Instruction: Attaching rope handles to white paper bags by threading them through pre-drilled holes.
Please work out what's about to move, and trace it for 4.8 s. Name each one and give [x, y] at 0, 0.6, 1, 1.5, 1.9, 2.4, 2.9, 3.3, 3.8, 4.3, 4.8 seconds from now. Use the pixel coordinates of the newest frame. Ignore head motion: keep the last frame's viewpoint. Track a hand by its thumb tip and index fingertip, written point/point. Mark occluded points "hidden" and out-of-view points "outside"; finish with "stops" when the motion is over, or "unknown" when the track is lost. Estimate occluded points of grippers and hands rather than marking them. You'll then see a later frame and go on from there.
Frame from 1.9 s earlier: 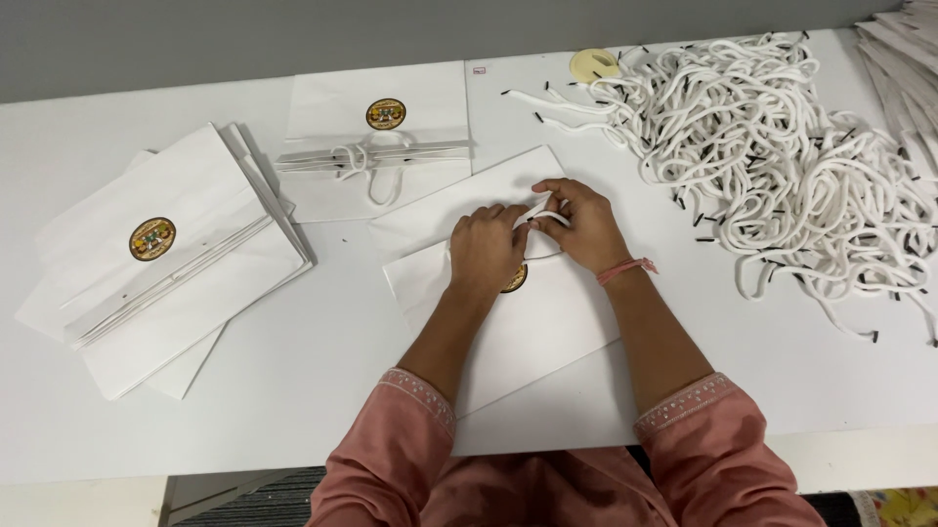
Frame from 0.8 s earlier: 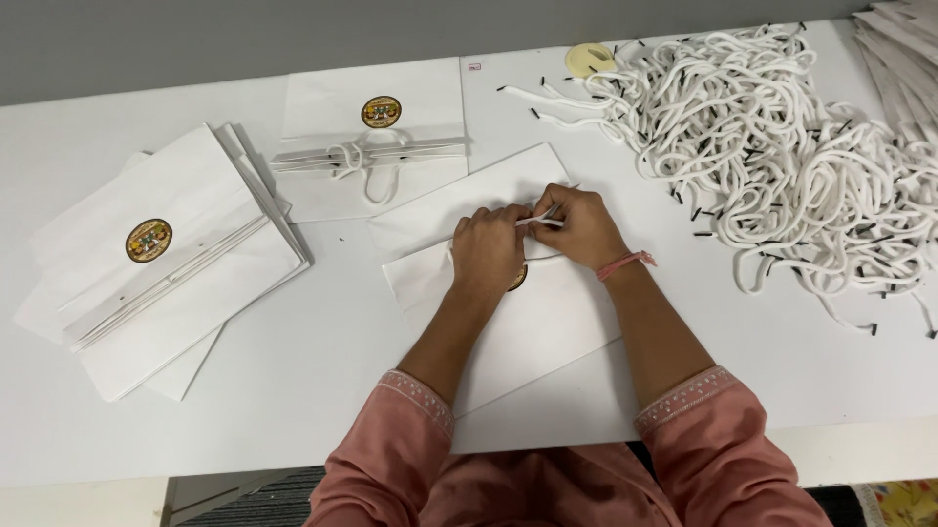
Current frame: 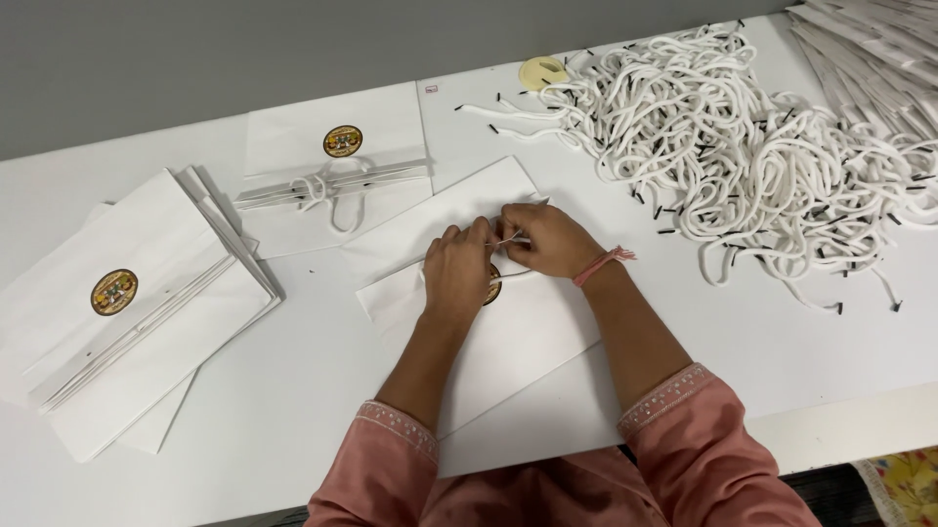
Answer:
white paper bag with round logo: [491, 305] [492, 308] [485, 308] [473, 296] [483, 289] [480, 298] [427, 275] [493, 210] [541, 195] [508, 267] [523, 290]
white rope handle with black tips: [516, 243] [513, 249] [510, 236] [508, 263] [500, 276] [500, 276] [500, 276] [508, 267] [518, 255] [529, 243] [525, 267]
left hand: [490, 245]/[487, 243] [497, 241]/[485, 235] [487, 241]/[476, 231] [469, 226]/[464, 220] [473, 235]/[469, 216] [464, 266]/[473, 255] [450, 294]/[468, 280] [398, 247]/[390, 220] [568, 277]/[559, 255] [553, 313]/[528, 280] [507, 334]/[509, 290]
right hand: [507, 248]/[512, 238] [509, 255]/[501, 238] [514, 238]/[504, 212] [492, 255]/[513, 268] [541, 208]/[545, 178] [530, 236]/[512, 186] [498, 224]/[487, 223] [591, 240]/[554, 228] [571, 318]/[572, 283] [538, 367]/[542, 308] [572, 342]/[556, 308]

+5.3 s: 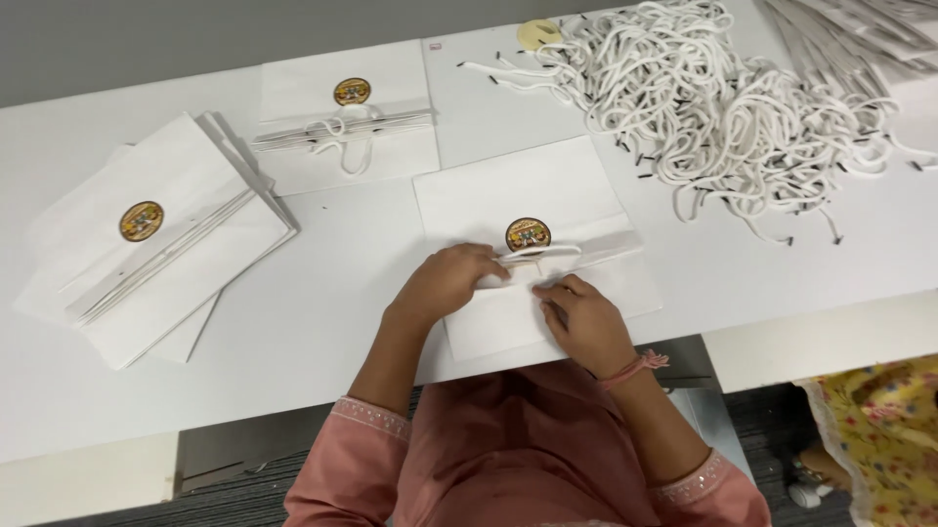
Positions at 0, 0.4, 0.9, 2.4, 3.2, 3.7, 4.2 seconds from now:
white paper bag with round logo: [533, 252] [535, 236] [538, 233] [509, 205] [508, 209] stops
white rope handle with black tips: [542, 252] [529, 230] [524, 234] [488, 204] hidden hidden hidden
white rope handle with black tips: hidden hidden [685, 231] [559, 216] [555, 216] [551, 222] [548, 221]
left hand: [479, 279]/[500, 287] [482, 265]/[503, 253] [468, 271]/[503, 259] [466, 224]/[462, 219] [455, 221]/[477, 226] [470, 235]/[478, 232] [470, 248]/[467, 246]
right hand: [545, 307]/[535, 287] [667, 231]/[678, 201] [711, 277]/[714, 273] [490, 238]/[487, 230] [487, 235]/[492, 230] [487, 242]/[486, 231] [490, 246]/[484, 228]

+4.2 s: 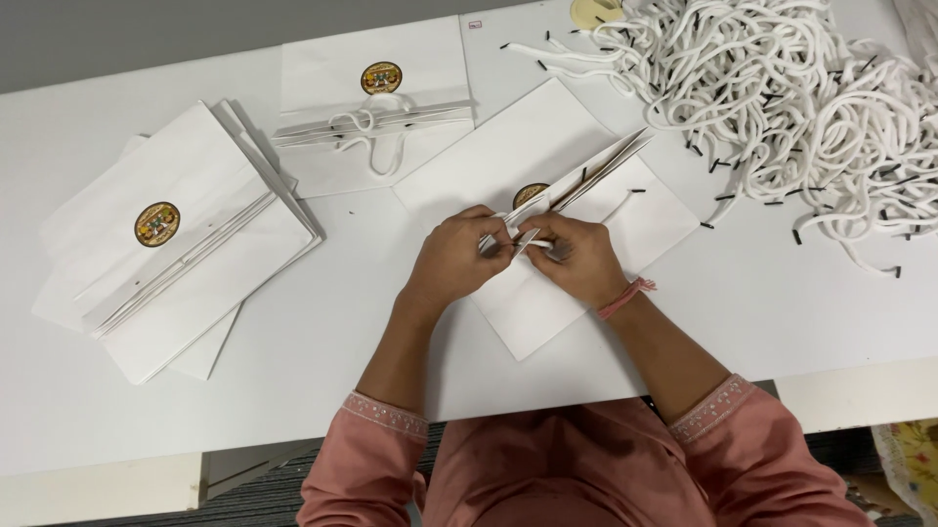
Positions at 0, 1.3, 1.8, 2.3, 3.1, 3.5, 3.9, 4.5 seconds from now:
white paper bag with round logo: [545, 212] [538, 224] [542, 221] [560, 255] [554, 248] [534, 250] stops
white rope handle with black tips: [598, 224] [689, 177] [666, 168] [607, 249] [611, 241] [572, 237] [568, 233] [579, 230]
left hand: [507, 255]/[503, 251] [460, 245]/[497, 228] [482, 247]/[506, 241] [506, 277]/[549, 261] [560, 236]/[594, 215] [534, 214]/[550, 193] [552, 216]/[559, 188] [565, 224]/[567, 195]
right hand: [529, 250]/[523, 229] [797, 153]/[810, 129] [754, 128]/[764, 114] [617, 160]/[608, 158] [651, 147]/[636, 146] [587, 182]/[588, 157] [575, 194]/[569, 188] [579, 205]/[567, 186]

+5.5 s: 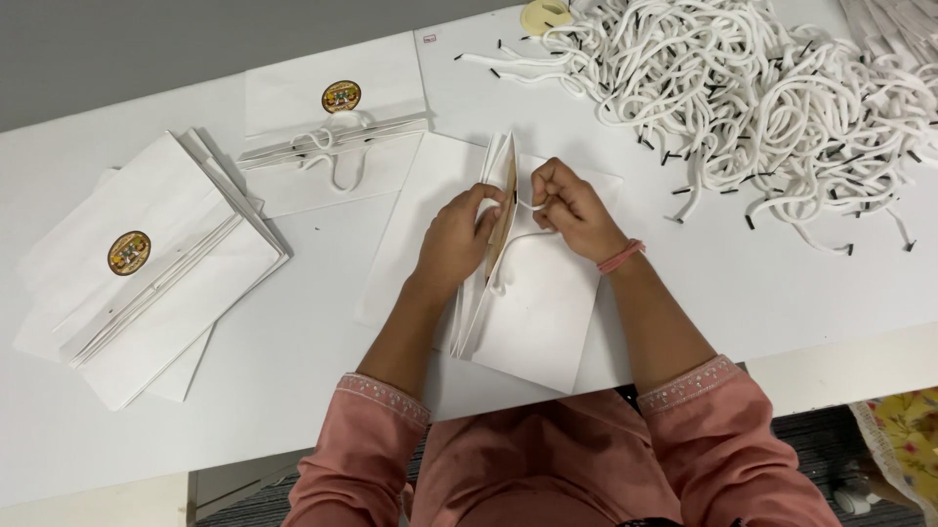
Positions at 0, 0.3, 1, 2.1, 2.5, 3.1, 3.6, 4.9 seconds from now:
white paper bag with round logo: [491, 259] [492, 262] [504, 258] [459, 155] [342, 133] [341, 132] [352, 117] [352, 117]
white paper bag with round logo: [151, 272] [151, 272] [151, 272] [151, 272] [151, 272] [151, 272] [146, 273] [392, 287]
white rope handle with black tips: hidden hidden hidden [519, 194] [332, 98] stops
white rope handle with black tips: [533, 234] [571, 221] [639, 131] [569, 184] [318, 132] stops
left hand: [499, 212]/[499, 201] [498, 215]/[509, 199] [533, 262]/[527, 175] [214, 193]/[238, 174] [190, 205]/[170, 219] [287, 195]/[233, 189] [207, 245]/[168, 227] [380, 292]/[375, 291]
right hand: [555, 209]/[539, 195] [598, 186]/[605, 186] [625, 139]/[650, 109] [540, 155]/[540, 134] [376, 146]/[390, 94] [379, 192]/[365, 179] [375, 199]/[370, 166] [506, 180]/[489, 166]

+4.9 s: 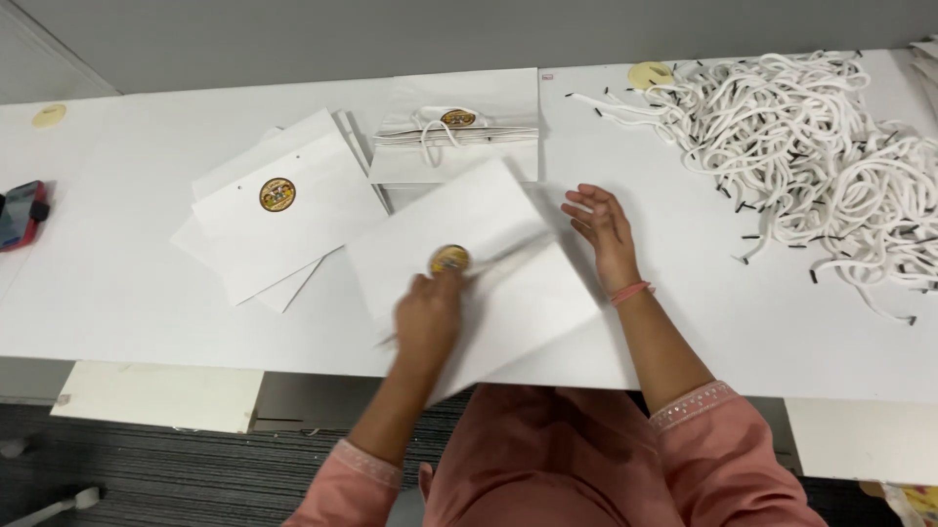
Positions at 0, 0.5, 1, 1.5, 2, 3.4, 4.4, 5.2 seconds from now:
white paper bag with round logo: [472, 278] [594, 281] [611, 258] [618, 252] [614, 253] [622, 257] [616, 246] [618, 241]
white rope handle with black tips: hidden hidden hidden hidden hidden [894, 190] [618, 291] [622, 293]
left hand: [462, 278]/[457, 278] [617, 293]/[601, 273] [586, 254]/[587, 248] [582, 242]/[574, 249] [582, 240]/[568, 247] [570, 248]/[569, 249] [568, 232]/[573, 238] [572, 257]/[578, 244]
right hand: [596, 201]/[580, 188] [654, 272]/[656, 254] [682, 235]/[691, 229] [732, 207]/[735, 211] [765, 237]/[774, 229] [914, 180]/[879, 165] [578, 243]/[590, 242] [594, 236]/[599, 234]

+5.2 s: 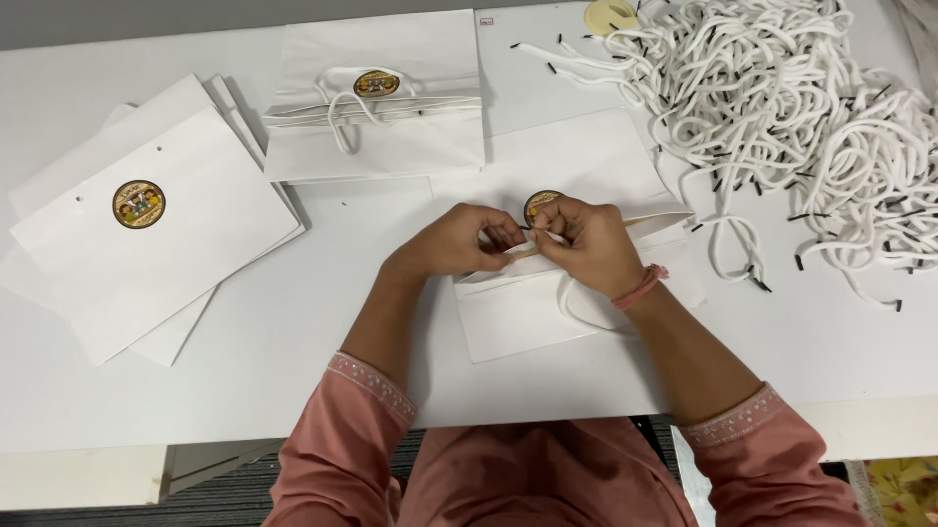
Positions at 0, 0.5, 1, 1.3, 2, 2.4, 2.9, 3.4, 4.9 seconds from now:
white paper bag with round logo: [564, 239] [580, 254] [584, 252] [587, 253] [589, 241] [587, 234] [586, 233] [547, 213] [520, 216]
white rope handle with black tips: [569, 305] [656, 314] [643, 322] [641, 319] [624, 301] [617, 295] [621, 249] [675, 160] [558, 169]
left hand: [511, 265]/[518, 247] [532, 266]/[534, 269] [544, 274]/[533, 257] [537, 257]/[535, 238] [526, 234]/[538, 232] [539, 235]/[534, 232] [526, 226]/[526, 219] [452, 192]/[473, 191] [535, 243]/[533, 238]
right hand: [536, 238]/[541, 235] [575, 265]/[574, 260] [559, 265]/[553, 258] [551, 259]/[545, 252] [564, 239]/[569, 234] [557, 232]/[556, 228] [591, 195]/[580, 196] [880, 141]/[902, 121] [569, 235]/[559, 233]

